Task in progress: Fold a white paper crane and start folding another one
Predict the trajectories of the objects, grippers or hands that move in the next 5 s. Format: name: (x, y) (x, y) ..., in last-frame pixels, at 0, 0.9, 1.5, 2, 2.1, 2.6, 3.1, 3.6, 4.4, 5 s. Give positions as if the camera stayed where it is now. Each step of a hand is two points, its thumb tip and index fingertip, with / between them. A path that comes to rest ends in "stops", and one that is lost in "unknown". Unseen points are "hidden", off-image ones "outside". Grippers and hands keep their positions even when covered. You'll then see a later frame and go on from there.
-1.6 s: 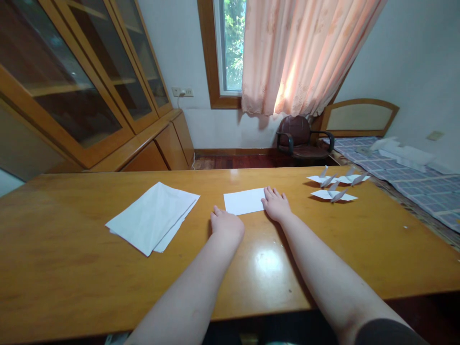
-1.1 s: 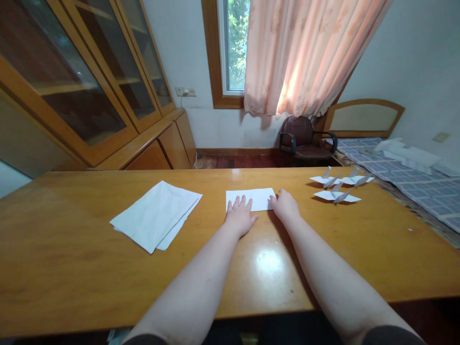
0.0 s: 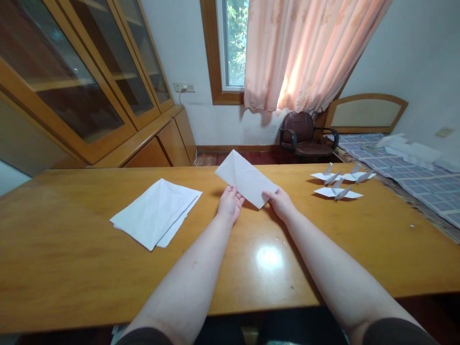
white origami paper sheet: (247, 179) (254, 197) stops
left hand: (236, 185)/(239, 182) (244, 200)/(236, 184) (251, 206)/(245, 192) (247, 203)/(245, 192) stops
right hand: (263, 190)/(262, 185) (273, 189)/(275, 193) (271, 196)/(274, 193) (254, 207)/(257, 208) (253, 207)/(256, 209) (259, 207)/(261, 208) (275, 206)/(278, 207) (264, 201)/(263, 190) (261, 202)/(260, 190) (265, 200)/(267, 188)

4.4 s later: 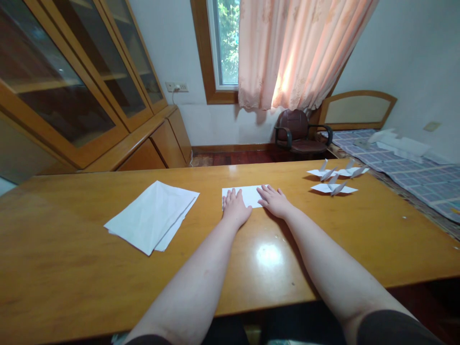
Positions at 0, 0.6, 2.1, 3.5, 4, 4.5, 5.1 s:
white origami paper sheet: (248, 196) (248, 197) (247, 197) (258, 213) (244, 199) stops
left hand: (250, 207)/(239, 190) (244, 208)/(238, 188) (229, 208)/(224, 190) (261, 233)/(265, 212) (251, 211)/(245, 195) (251, 210)/(247, 195) (255, 216)/(252, 197)
right hand: (259, 201)/(258, 189) (263, 198)/(265, 186) (263, 198)/(264, 187) (267, 192)/(267, 194) (270, 194)/(273, 194) stops

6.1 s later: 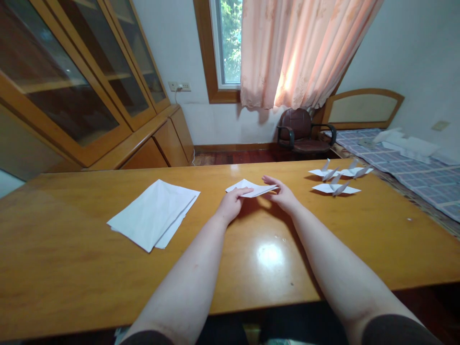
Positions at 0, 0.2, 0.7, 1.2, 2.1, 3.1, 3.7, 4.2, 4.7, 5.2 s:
white origami paper sheet: (252, 190) (252, 196) (257, 193) (256, 200) stops
left hand: (244, 196)/(254, 191) (249, 206)/(258, 202) (250, 200)/(249, 200) (252, 208)/(255, 201) (257, 213)/(249, 198) unknown
right hand: (265, 195)/(264, 180) (260, 204)/(258, 202) (265, 190)/(263, 194) (262, 195)/(266, 197) (262, 195)/(266, 198) (262, 196)/(265, 198) (262, 197)/(265, 199) (262, 197)/(265, 199) (263, 198)/(269, 198) (255, 210)/(261, 208)

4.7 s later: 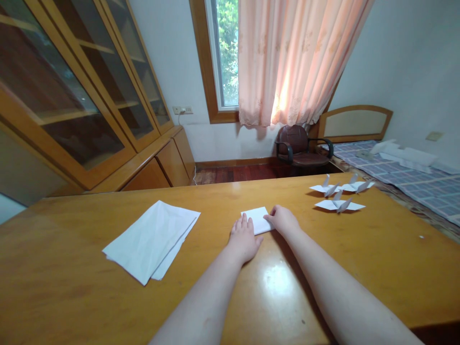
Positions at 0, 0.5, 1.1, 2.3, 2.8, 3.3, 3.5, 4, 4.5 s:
left hand: (262, 237)/(249, 218) (262, 236)/(250, 218) (263, 237)/(249, 218) (255, 231)/(252, 216) (253, 228)/(242, 207) (237, 229)/(238, 205) (230, 227)/(232, 203) (253, 226)/(249, 212) (242, 222)/(235, 209)
right hand: (266, 216)/(272, 217) (259, 231)/(264, 228) (265, 233)/(268, 228) (262, 221)/(258, 211) (255, 229)/(255, 208) (256, 228)/(255, 208) (256, 229)/(255, 208) (254, 228)/(255, 208) (259, 232)/(258, 208)

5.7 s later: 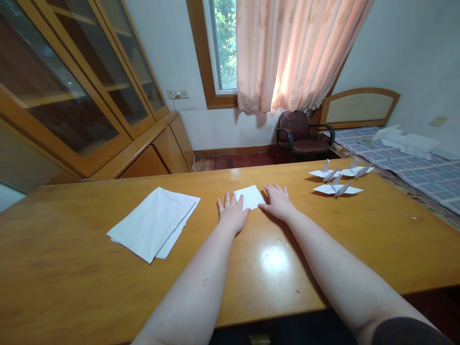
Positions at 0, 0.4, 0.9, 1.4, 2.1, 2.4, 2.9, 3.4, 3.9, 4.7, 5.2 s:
right hand: (259, 206)/(262, 188) (258, 205)/(263, 192) (258, 206)/(262, 193) (272, 196)/(274, 188) (272, 193)/(275, 186) (258, 205)/(258, 195) (259, 203)/(259, 194) (277, 184)/(273, 190) (262, 201)/(261, 195) (259, 208)/(261, 191) (267, 193)/(268, 183)

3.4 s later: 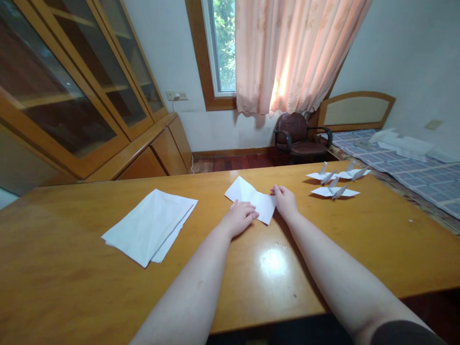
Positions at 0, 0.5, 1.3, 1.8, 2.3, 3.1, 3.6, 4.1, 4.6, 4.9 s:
white origami paper sheet: (252, 199) (248, 200) (248, 198) (253, 194) (253, 193) (250, 186) (249, 193) (248, 193) (247, 196) (247, 198)
left hand: (256, 214)/(259, 215) (248, 210)/(242, 198) (232, 202)/(226, 190) (233, 195)/(229, 188) (231, 192)/(237, 196) (229, 192)/(231, 192) (230, 194)/(220, 185) (227, 196)/(216, 186) (237, 208)/(242, 198) (240, 207)/(230, 195)
right hand: (275, 186)/(271, 192) (260, 203)/(259, 196) (258, 210)/(259, 192) (265, 195)/(266, 185) (267, 192)/(266, 183) (271, 193)/(267, 192) (266, 192)/(267, 195) (270, 196)/(271, 196) (257, 206)/(251, 201) (264, 198)/(268, 188)

